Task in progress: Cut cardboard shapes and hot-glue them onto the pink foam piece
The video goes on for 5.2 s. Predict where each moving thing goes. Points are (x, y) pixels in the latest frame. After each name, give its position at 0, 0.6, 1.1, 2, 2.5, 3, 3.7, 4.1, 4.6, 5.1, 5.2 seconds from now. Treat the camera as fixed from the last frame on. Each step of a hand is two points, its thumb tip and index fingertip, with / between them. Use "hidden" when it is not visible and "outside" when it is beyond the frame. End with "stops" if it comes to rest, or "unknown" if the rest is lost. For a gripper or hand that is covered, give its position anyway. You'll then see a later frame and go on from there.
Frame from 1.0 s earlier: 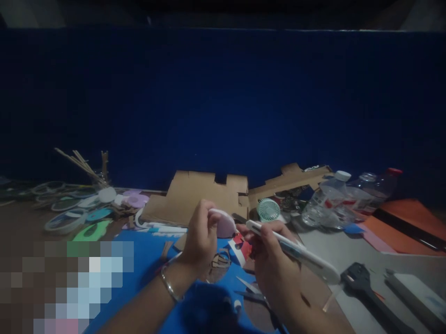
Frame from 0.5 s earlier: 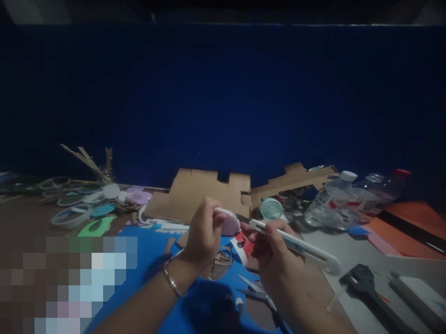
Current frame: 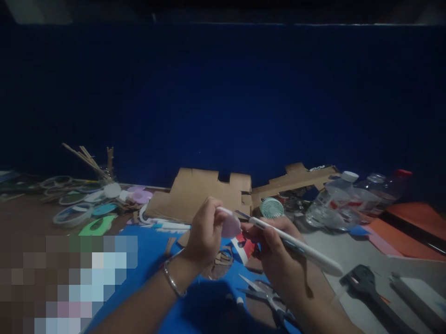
white craft knife: (291, 243) (291, 248) (299, 258) (308, 264) (307, 264) (310, 266) (310, 265) (309, 262) (309, 261) (310, 269) (310, 269)
right hand: (265, 228)/(262, 228) (261, 233)/(260, 231) (262, 240)/(260, 238) (264, 241)/(260, 233) (263, 239)/(261, 235) (264, 241)/(262, 235) (262, 241)/(261, 234) (266, 238)/(263, 236) (267, 237)/(268, 237) (266, 244)/(263, 241) (264, 245)/(263, 242)

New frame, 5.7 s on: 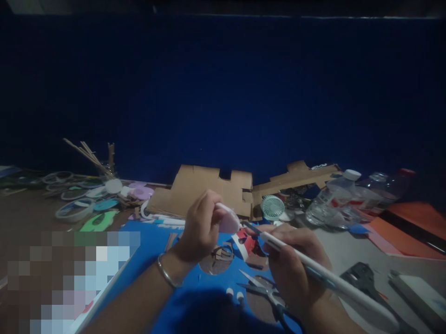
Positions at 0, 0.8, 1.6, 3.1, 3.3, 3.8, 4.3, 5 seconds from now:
pink foam piece: (228, 220) (237, 213) (228, 225) (240, 227) (240, 228) (239, 226) (237, 220) (224, 214)
white craft knife: (321, 272) (305, 265) (273, 253) (333, 267) (332, 268) (331, 270) (346, 270) (266, 241)
left hand: (222, 209)/(224, 210) (231, 210)/(232, 209) (240, 224)/(233, 204) (251, 232)/(238, 222) (250, 231)/(238, 222) (250, 229)/(237, 220) (242, 221)/(229, 211) (226, 204)/(224, 198)
right hand: (284, 247)/(278, 243) (268, 226)/(275, 228) (248, 223)/(250, 222) (272, 239)/(269, 233) (269, 238)/(268, 232) (269, 241)/(266, 235) (284, 234)/(280, 235) (273, 246)/(274, 230)

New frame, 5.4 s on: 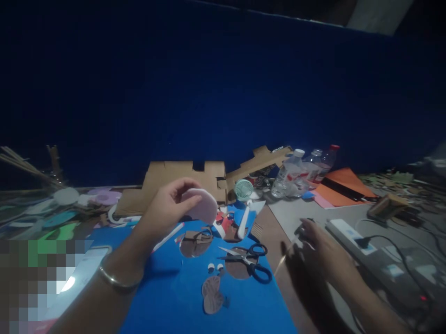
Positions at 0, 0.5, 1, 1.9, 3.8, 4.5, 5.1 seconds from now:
pink foam piece: (200, 204) (221, 204) (217, 231) (215, 245) (216, 253) (214, 259) (214, 259)
black hot glue gun: (307, 238) (314, 233) (293, 231) (241, 227) (244, 232) (239, 236) (237, 239)
left hand: (203, 197)/(200, 191) (217, 201)/(215, 198) (210, 230)/(209, 228) (211, 242)/(212, 240) stops
right hand: (302, 240)/(297, 220) (314, 242)/(316, 240) unknown

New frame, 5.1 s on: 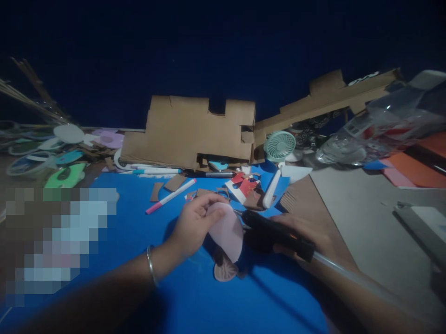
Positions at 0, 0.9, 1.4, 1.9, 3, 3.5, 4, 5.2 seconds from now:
pink foam piece: (226, 230) (225, 228) (225, 226) (226, 221) (229, 220) stops
black hot glue gun: (279, 235) (279, 233) (282, 229) (290, 226) (278, 221) (278, 219) (279, 219) (281, 222)
left hand: (225, 207)/(227, 202) (224, 204)/(225, 201) (224, 207)/(227, 203) (226, 214)/(227, 209) (226, 215)/(227, 213) stops
right hand: (272, 245)/(268, 224) (273, 240)/(268, 225) (278, 235)/(271, 223) (281, 233)/(280, 240) (275, 229)/(280, 249) (275, 228)/(281, 249) (277, 226)/(283, 250) (280, 232)/(293, 252)

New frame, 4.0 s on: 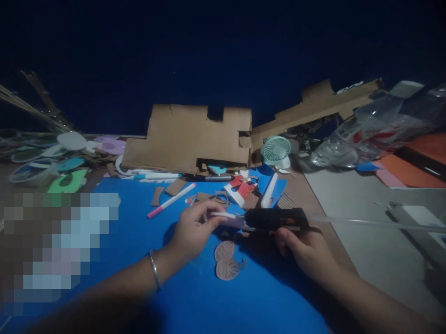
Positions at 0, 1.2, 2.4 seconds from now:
pink foam piece: (230, 220) (230, 221) (231, 231)
black hot glue gun: (277, 221) (278, 223) (283, 228)
right hand: (275, 227)/(282, 251) (278, 232)/(291, 252) (274, 237)/(275, 236)

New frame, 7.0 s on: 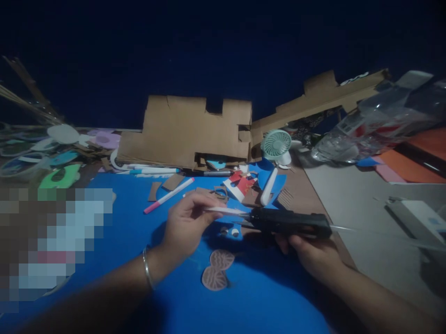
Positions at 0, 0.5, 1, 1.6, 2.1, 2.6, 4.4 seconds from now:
pink foam piece: (225, 212) (226, 217) (224, 219) (224, 217) (224, 217) (224, 217) (223, 222)
black hot glue gun: (289, 225) (283, 225) (281, 226) (282, 223) (281, 222) (283, 225) (278, 226)
left hand: (222, 213)/(219, 209) (228, 220)/(226, 216) (226, 219)/(224, 217) (225, 218)/(223, 215) (224, 218)/(221, 213) (223, 217)/(220, 213) (221, 204)/(218, 201)
right hand: (286, 232)/(280, 241) (281, 236)/(280, 252) (274, 236)/(279, 247) (274, 233)/(281, 247) (274, 230)/(280, 244) (274, 234)/(284, 249) (269, 235)/(273, 237)

